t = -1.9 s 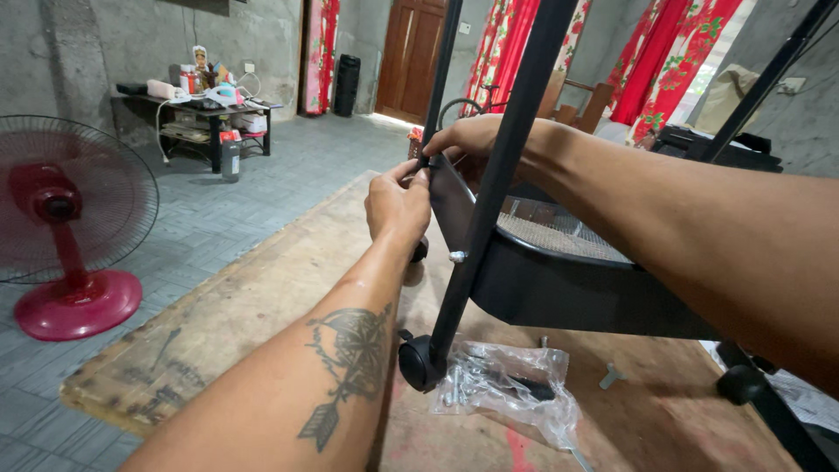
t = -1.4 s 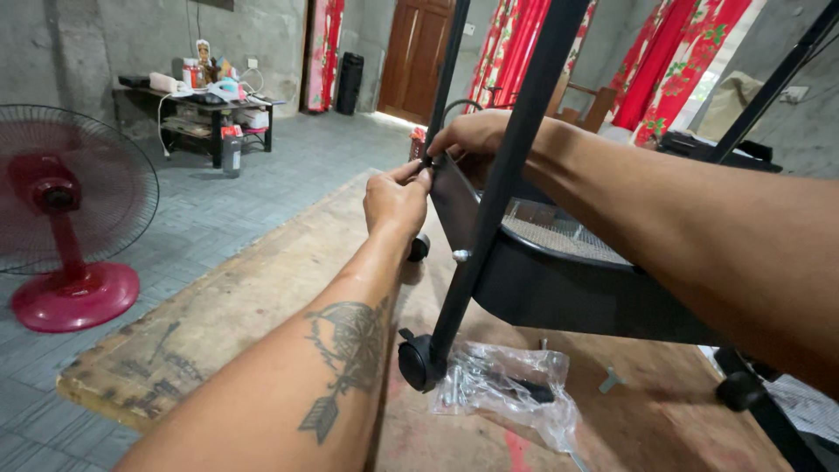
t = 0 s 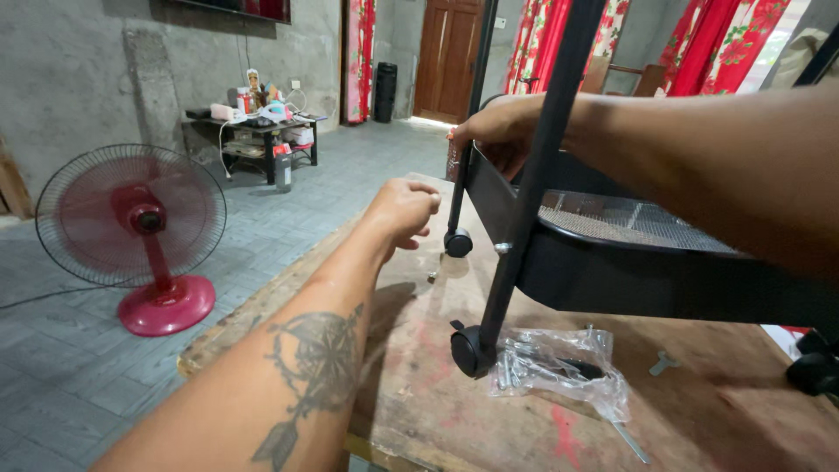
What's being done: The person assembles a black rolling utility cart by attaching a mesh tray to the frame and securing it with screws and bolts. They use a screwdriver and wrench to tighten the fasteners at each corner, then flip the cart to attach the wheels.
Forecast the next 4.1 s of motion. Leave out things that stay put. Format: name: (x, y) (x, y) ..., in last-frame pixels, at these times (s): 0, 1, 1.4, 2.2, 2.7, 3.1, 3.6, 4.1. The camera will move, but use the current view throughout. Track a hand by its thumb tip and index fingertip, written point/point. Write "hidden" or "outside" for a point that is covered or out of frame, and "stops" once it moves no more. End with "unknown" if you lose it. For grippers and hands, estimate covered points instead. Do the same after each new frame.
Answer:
small silver cap nut: (431, 278) (446, 198) (453, 165) stops
left hand: (436, 198)/(440, 196) (432, 213)/(434, 217) (443, 161)/(448, 163) (454, 159)/(454, 160) stops
right hand: (448, 146)/(474, 168) (455, 145)/(474, 159) (458, 144)/(480, 161) (457, 145)/(473, 160) (461, 150)/(475, 163) (463, 143)/(469, 162) stops

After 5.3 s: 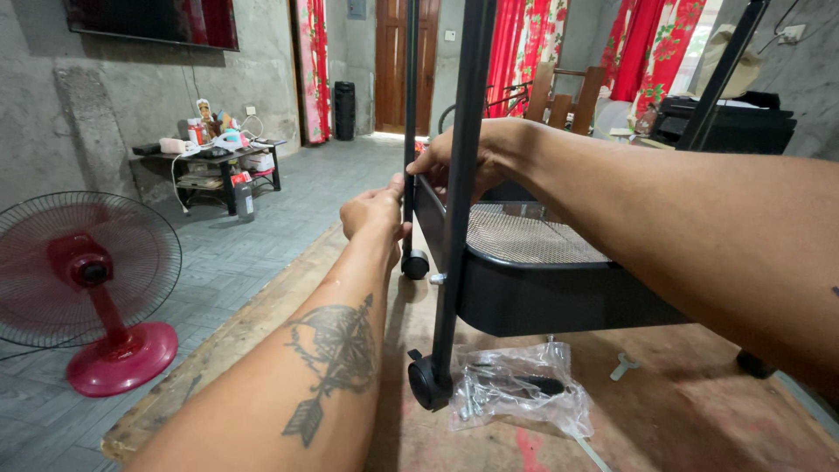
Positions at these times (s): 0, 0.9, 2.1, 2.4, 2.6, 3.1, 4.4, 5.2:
black rolling utility cart: (572, 252) (572, 255) (571, 252) (572, 256) (570, 255) (583, 255) (547, 238) (516, 209)
left hand: (400, 179)/(397, 189) (392, 183)/(396, 186) (391, 178)/(395, 205) (404, 181)/(401, 201) (401, 181)/(394, 197) (391, 147)/(396, 155) (349, 234)/(349, 240) (345, 199)/(343, 207)
right hand: (409, 168)/(416, 189) (407, 171)/(421, 185) (409, 170)/(424, 181) (410, 175)/(421, 189) (405, 173)/(416, 191) (556, 102)/(549, 139) outside/(811, 192) (748, 174)/(722, 171)

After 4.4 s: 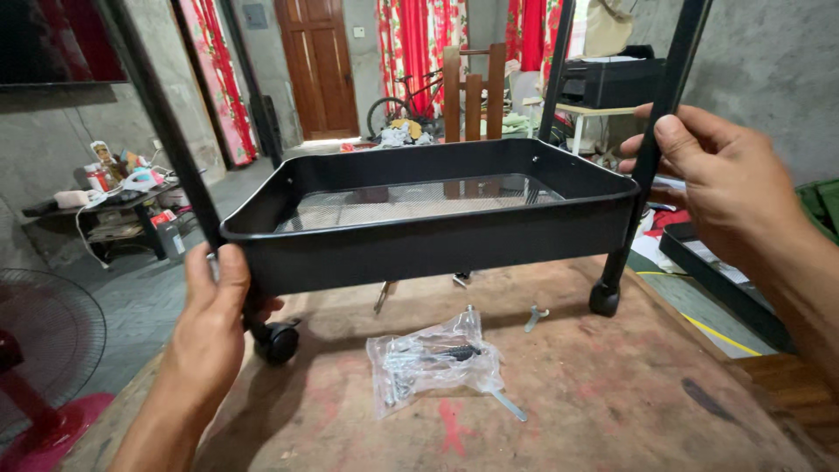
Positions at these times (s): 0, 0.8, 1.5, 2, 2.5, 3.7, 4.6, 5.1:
black rolling utility cart: (426, 210) (404, 188) (406, 175) (418, 174) (405, 171) (401, 181) (413, 192) (413, 191)
left hand: (226, 249)/(240, 254) (230, 214)/(239, 221) (263, 195)/(263, 205) (300, 227)/(268, 211) (285, 270)/(275, 238) (250, 258)/(226, 246) (238, 256)/(214, 238) (248, 254)/(233, 246)
right hand: (662, 120)/(636, 121) (588, 115)/(572, 116) (564, 110)/(551, 113) (557, 215)/(549, 197) (527, 234)/(534, 210) (572, 207)/(560, 204) (531, 192)/(525, 193) (529, 191)/(520, 193)

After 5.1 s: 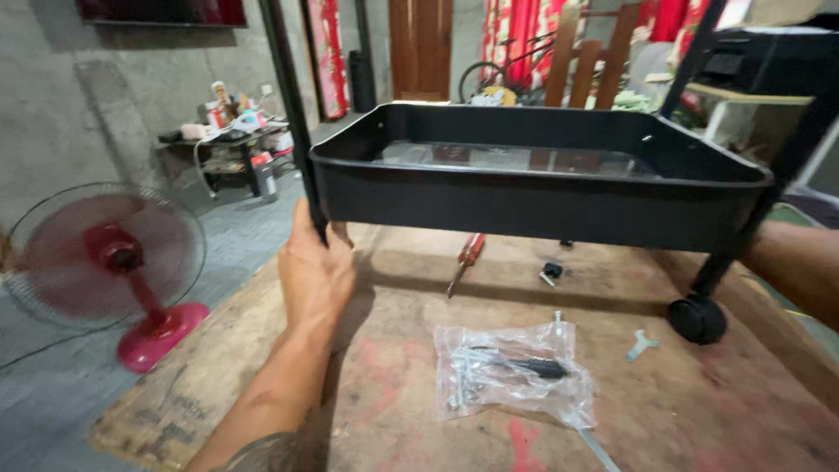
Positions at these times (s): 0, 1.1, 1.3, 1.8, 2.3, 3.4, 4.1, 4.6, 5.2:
left hand: (340, 216)/(326, 205) (319, 285)/(305, 256) (322, 290)/(312, 259) (306, 294)/(304, 270) (318, 276)/(309, 272) (334, 256)/(323, 238) (349, 262)/(319, 265) (348, 259)/(328, 239) (346, 262)/(332, 243)
right hand: (656, 192)/(643, 192) (689, 306)/(670, 284) (701, 310)/(686, 287) (727, 316)/(697, 287) (693, 317)/(694, 305) (688, 324)/(689, 324) (680, 334)/(681, 316) (704, 331)/(691, 296) (695, 324)/(693, 303)

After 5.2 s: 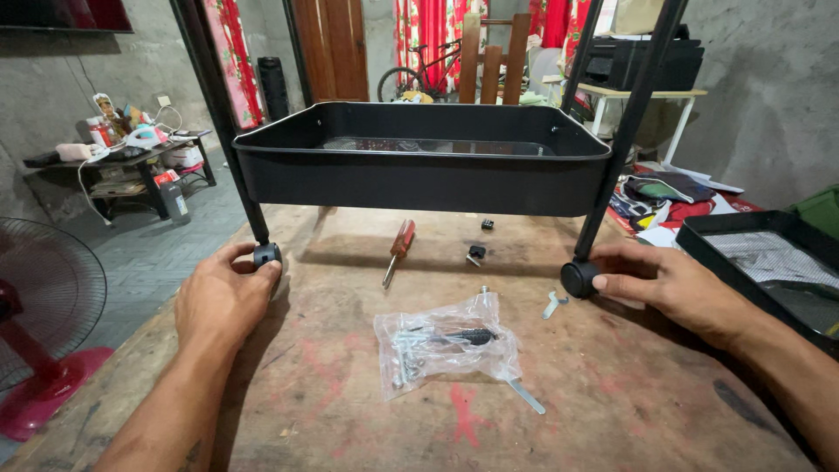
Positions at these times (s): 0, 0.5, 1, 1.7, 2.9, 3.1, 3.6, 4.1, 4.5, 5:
black rolling utility cart: (425, 155) (426, 155) (428, 157) (430, 158) (437, 120) (438, 99) (432, 55) (420, 159) (417, 173) (421, 177)
left hand: (273, 268)/(257, 250) (272, 267)/(256, 250) (272, 268)/(257, 251) (243, 277)/(236, 263) (259, 166)/(258, 163) (257, 135)/(256, 134) outside (144, 17)/(148, 58) (139, 30)/(133, 58) (124, 19)/(140, 52)
right hand: (595, 282)/(594, 264) (592, 280)/(592, 263) (586, 283)/(580, 253) (582, 286)/(581, 271) (618, 170)/(608, 179) (634, 119)/(619, 139) outside/(683, 1) (702, 17)/(676, 61) (725, 5)/(692, 59) outside/(716, 48)

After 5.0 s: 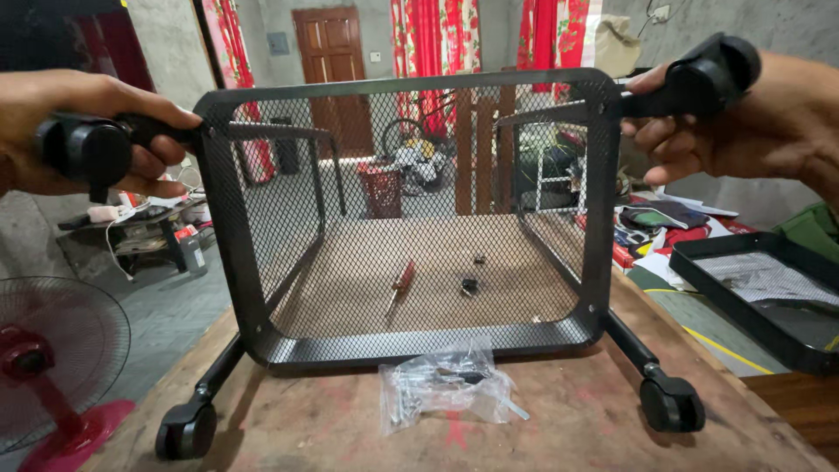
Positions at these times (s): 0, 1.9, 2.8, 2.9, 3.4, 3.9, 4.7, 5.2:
black rolling utility cart: (413, 223) (400, 217) (386, 210) (377, 205) (383, 212) stops
small flat silver wrench: hidden hidden (588, 367) (591, 369) (613, 379) (625, 370) (583, 349) (585, 354)
left hand: (178, 119)/(187, 141) (434, 102)/(407, 77) (408, 105)/(388, 87) (406, 100)/(386, 82) (453, 191)/(452, 197) (603, 389)/(551, 378) (606, 397)/(556, 372) (612, 400)/(571, 371)
right hand: (650, 77)/(633, 111) (592, 354)/(585, 329) (592, 367)/(580, 349) (599, 368)/(597, 356) (624, 387)/(636, 377) (629, 377)/(630, 360) (612, 343)/(606, 333) (606, 355)/(597, 350)

